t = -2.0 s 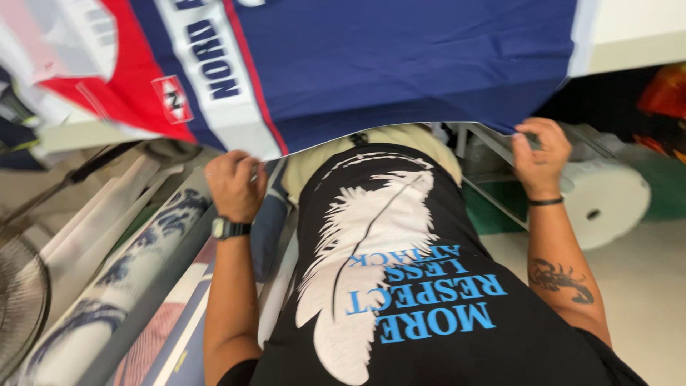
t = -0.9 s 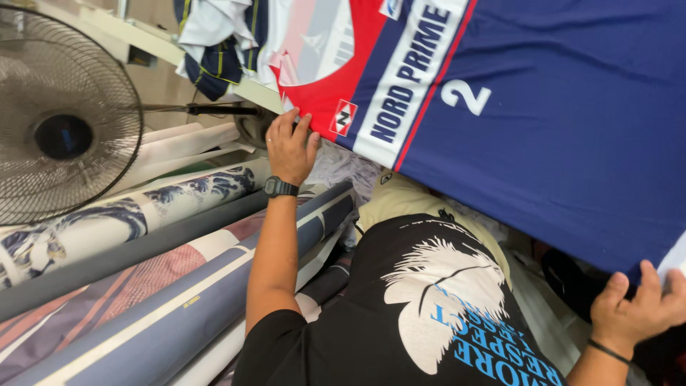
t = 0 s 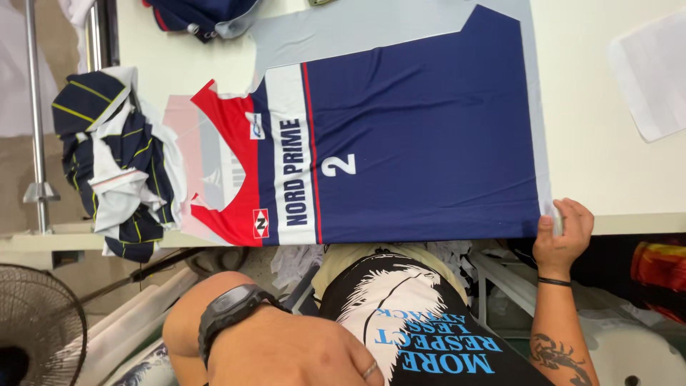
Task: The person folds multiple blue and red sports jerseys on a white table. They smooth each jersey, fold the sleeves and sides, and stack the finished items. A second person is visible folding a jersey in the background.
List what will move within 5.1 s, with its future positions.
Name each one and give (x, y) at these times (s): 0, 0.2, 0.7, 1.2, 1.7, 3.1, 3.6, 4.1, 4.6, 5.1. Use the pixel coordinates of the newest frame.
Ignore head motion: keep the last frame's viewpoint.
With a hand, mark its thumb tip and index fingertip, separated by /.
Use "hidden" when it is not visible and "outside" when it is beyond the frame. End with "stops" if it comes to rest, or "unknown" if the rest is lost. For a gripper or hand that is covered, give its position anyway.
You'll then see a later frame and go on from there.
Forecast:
navy and red number 2 jersey: (370, 134) (370, 134) (376, 137) (380, 139) (371, 137) (367, 165) (368, 169) (367, 172) (364, 172) (361, 173)
left hand: outside outside/(297, 361) (212, 168)/(239, 164) (184, 83)/(183, 82) (266, 36)/(266, 24) (233, 144)/(231, 141) (186, 121)/(182, 120) (189, 108)/(190, 106) (198, 136)/(199, 133) (283, 183)/(281, 180)
right hand: (544, 213)/(556, 205) (546, 211)/(558, 206) (516, 48)/(518, 41) outside (487, 3)/(491, 3) (507, 172)/(511, 167) (511, 118)/(519, 102) (523, 113)/(534, 92) (521, 165)/(521, 154) (507, 186)/(508, 180)

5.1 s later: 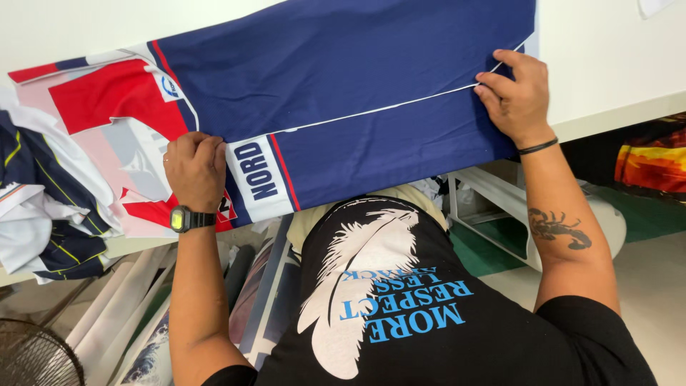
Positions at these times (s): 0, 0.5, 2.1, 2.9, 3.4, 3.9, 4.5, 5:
navy and red number 2 jersey: (316, 107) (328, 103) (322, 115) (329, 119) (331, 91) (320, 49) stops
left hand: (223, 143)/(219, 140) (223, 164)/(217, 160) (48, 84)/(53, 82) (163, 85)/(147, 62) (148, 9)/(131, 5) (162, 106)/(128, 77) (158, 156)/(120, 138) (114, 131)/(86, 132)
right hand: (483, 92)/(485, 85) (496, 106)/(497, 102) (520, 15)/outside outside outside (579, 45)/(589, 20) (514, 137)/(525, 117) (512, 130)/(523, 112)

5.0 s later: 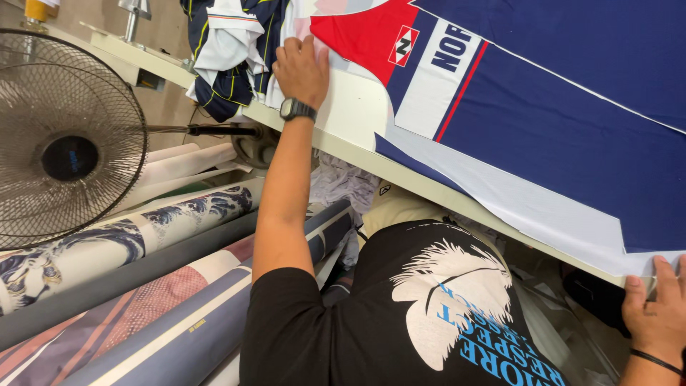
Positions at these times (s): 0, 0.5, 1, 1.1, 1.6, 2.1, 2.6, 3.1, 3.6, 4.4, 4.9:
navy and red number 2 jersey: (525, 96) (528, 101) (527, 107) (527, 105) (527, 103) (514, 116) (502, 118) (518, 104) (571, 61) (567, 51) (553, 25)
left hand: (325, 51)/(309, 39) (327, 36)/(315, 33) (326, 35)/(316, 33) (325, 30)/(316, 27) (294, 34)/(278, 21) (324, 75)/(327, 53) (376, 157)/(381, 150) (372, 152)/(375, 148) (396, 69)/(390, 65) outside (307, 31)/(304, 23)
right hand: (635, 281)/(658, 272) (640, 286)/(659, 276) (640, 289)/(656, 281) (640, 289)/(655, 280) (638, 287)/(654, 279) (630, 288)/(646, 282) (626, 288)/(631, 287) (655, 312)/(664, 301) outside outside outside

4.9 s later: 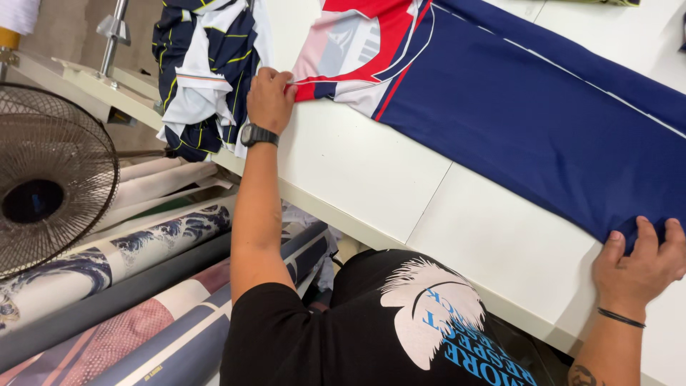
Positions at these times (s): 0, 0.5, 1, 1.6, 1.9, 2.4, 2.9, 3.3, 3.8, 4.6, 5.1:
navy and red number 2 jersey: (504, 96) (506, 103) (507, 103) (517, 109) (507, 170) (512, 184) (523, 187) (581, 208) (584, 222) (566, 210) (538, 169)
left hand: (292, 87)/(289, 81) (286, 55)/(285, 58) (286, 52)/(285, 52) (345, 109)/(334, 80) (330, 151)/(318, 140) (316, 156)/(287, 147) (343, 167)/(335, 164) (553, 320)/(596, 286) (428, 218)/(438, 210) (466, 125)/(450, 115) (410, 219)/(400, 204)
right hand: (618, 247)/(637, 233) (620, 248)/(639, 237) (622, 249)/(641, 240) (618, 241)/(643, 233) (635, 290)/(655, 286) (456, 151)/(461, 135) (364, 95)/(366, 88) outside (585, 270)/(602, 265) (632, 279)/(676, 288) (643, 176)/(678, 162)

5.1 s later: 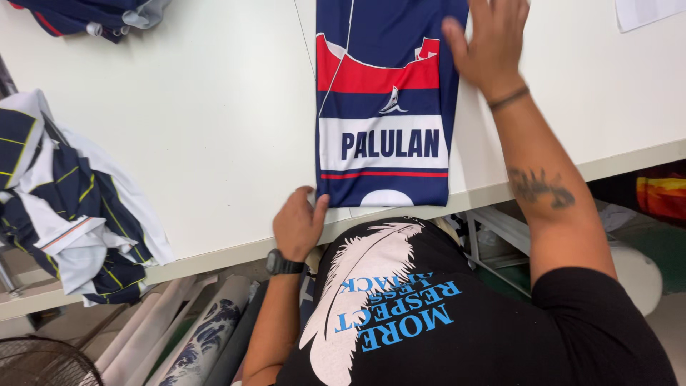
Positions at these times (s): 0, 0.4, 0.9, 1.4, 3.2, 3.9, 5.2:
navy and red number 2 jersey: (386, 80) (383, 92) (383, 99) (385, 155) (389, 4) (380, 56) (402, 110)
left hand: (326, 199)/(311, 194) (312, 212)/(322, 186) (322, 193)/(326, 187) (336, 230)/(336, 218) (296, 54)/(296, 37) (340, 168)/(338, 127) (358, 149)/(343, 117)
right hand: (450, 27)/outside (426, 210)/(435, 177) (407, 219)/(419, 184) (495, 204)/(495, 193) unknown

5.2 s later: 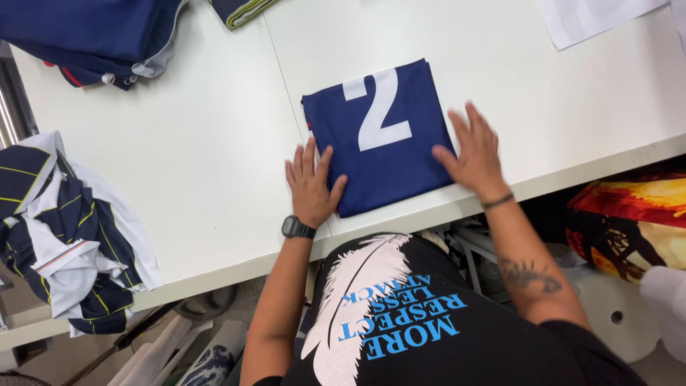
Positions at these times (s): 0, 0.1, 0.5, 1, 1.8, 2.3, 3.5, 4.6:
navy and red number 2 jersey: (377, 137) (377, 137) (377, 137) (383, 136) (385, 147) (387, 147) (360, 123) (355, 118)
left hand: (340, 175)/(324, 146) (342, 180)/(327, 151) (336, 180)/(322, 152) (349, 175)/(332, 146) (337, 128)/(326, 105) (334, 130)/(325, 107) (356, 138)/(348, 107) (347, 131)/(340, 100)
right hand: (435, 149)/(453, 112) (433, 167)/(453, 132) (431, 169)/(449, 142) (424, 149)/(452, 144) (424, 132)/(430, 124) (431, 134)/(433, 123) (405, 108)/(409, 106) (486, 68)/(498, 59)

